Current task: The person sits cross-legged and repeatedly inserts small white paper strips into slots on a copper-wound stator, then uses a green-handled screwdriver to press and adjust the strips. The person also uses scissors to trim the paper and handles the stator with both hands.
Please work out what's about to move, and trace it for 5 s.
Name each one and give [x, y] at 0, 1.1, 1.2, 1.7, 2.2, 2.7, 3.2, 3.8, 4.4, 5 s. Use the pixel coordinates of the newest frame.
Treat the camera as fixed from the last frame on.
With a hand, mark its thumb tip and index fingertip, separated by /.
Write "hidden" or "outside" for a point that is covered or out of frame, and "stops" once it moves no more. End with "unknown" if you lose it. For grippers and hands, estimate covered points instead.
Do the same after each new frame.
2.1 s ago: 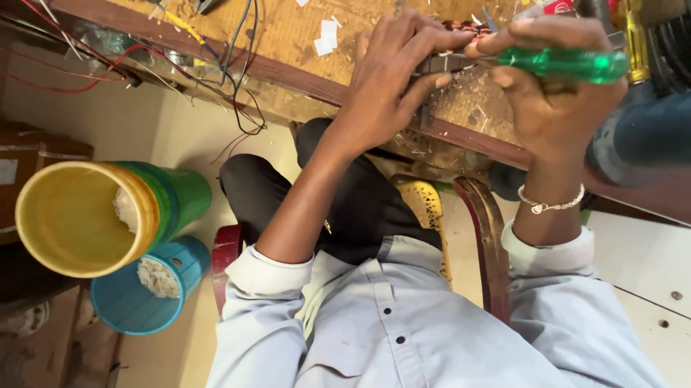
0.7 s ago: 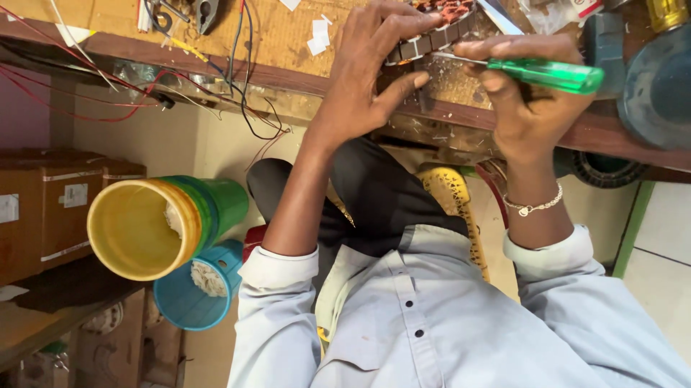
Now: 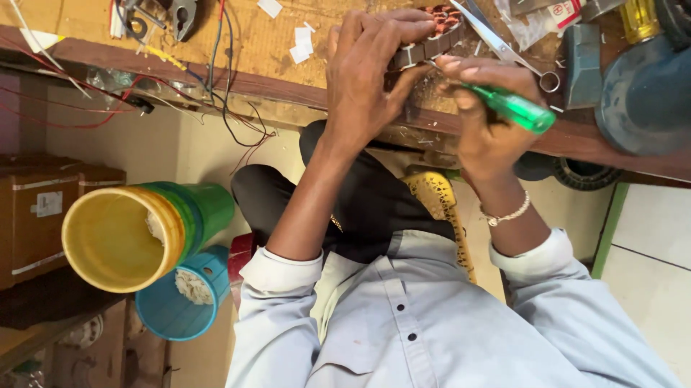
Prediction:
green-handled screwdriver: [491, 97] [593, 67] [581, 65] [538, 31] [529, 27] [508, 7] [487, 38] [505, 31] [502, 50] [501, 68]
left hand: [428, 65]/[425, 21] [402, 60]/[416, 13] [405, 58]/[415, 10] [422, 68]/[418, 22] [423, 69]/[418, 20] [422, 68]/[429, 16] [421, 67]/[427, 12] [418, 73]/[427, 18] [417, 66]/[428, 13] [423, 75]/[430, 16]
right hand: [459, 92]/[470, 75] [565, 76]/[576, 43] [555, 75]/[565, 40] [513, 44]/[520, 13] [494, 38]/[504, 9] [469, 19]/outside [445, 41]/[465, 14] [471, 25]/[480, 2] [459, 57]/[478, 29] [471, 68]/[485, 41]

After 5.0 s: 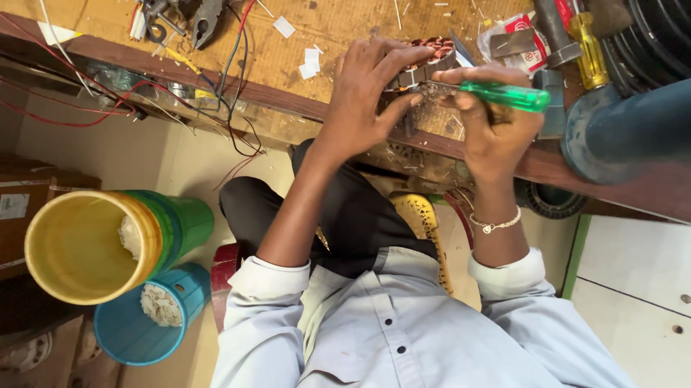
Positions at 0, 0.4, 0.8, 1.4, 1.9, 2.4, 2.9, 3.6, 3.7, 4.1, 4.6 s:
green-handled screwdriver: [486, 92] [486, 109] [495, 97] [499, 95] [490, 109] [529, 92] [498, 110] [515, 83] [511, 70] [504, 57] [495, 51]
left hand: [417, 95]/[426, 45] [423, 86]/[433, 48] [430, 87]/[433, 47] [425, 90]/[432, 47] [424, 87]/[428, 46] [413, 97]/[411, 59] [430, 89]/[423, 54] [424, 90]/[416, 57] [423, 90]/[416, 57] [422, 93]/[416, 56] [419, 93]/[418, 51]
right hand: [461, 90]/[472, 69] [464, 105]/[476, 90] [469, 101]/[475, 82] [472, 99]/[480, 82] [467, 99]/[480, 89] [518, 94]/[518, 75] [474, 107]/[481, 90] [491, 89]/[497, 70] [489, 76]/[497, 59] [475, 68]/[482, 49] [462, 54]/[466, 32]

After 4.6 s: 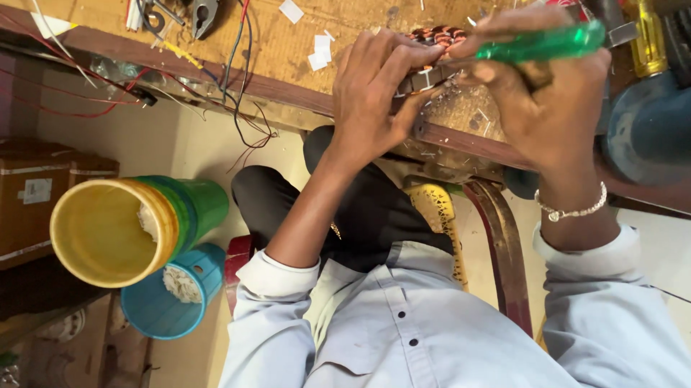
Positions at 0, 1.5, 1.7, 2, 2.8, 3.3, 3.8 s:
green-handled screwdriver: [515, 50] [563, 101] [538, 114] [519, 112] [519, 118] [619, 90] hidden
copper-wound stator: [425, 64] [447, 64] [442, 67] [443, 67] [441, 63] [455, 55] [470, 58]
left hand: [432, 90]/[431, 45] [438, 98]/[450, 46] [440, 95]/[457, 51] [450, 105]/[455, 55] [446, 91]/[455, 46] [460, 109]/[462, 32] [133, 110]/[115, 86]
right hand: [478, 53]/[484, 27] [536, 100]/[546, 75] [512, 113]/[526, 87] [493, 114]/[506, 89] [487, 110]/[497, 91] [561, 63]/[577, 50] [491, 54]/[510, 24]

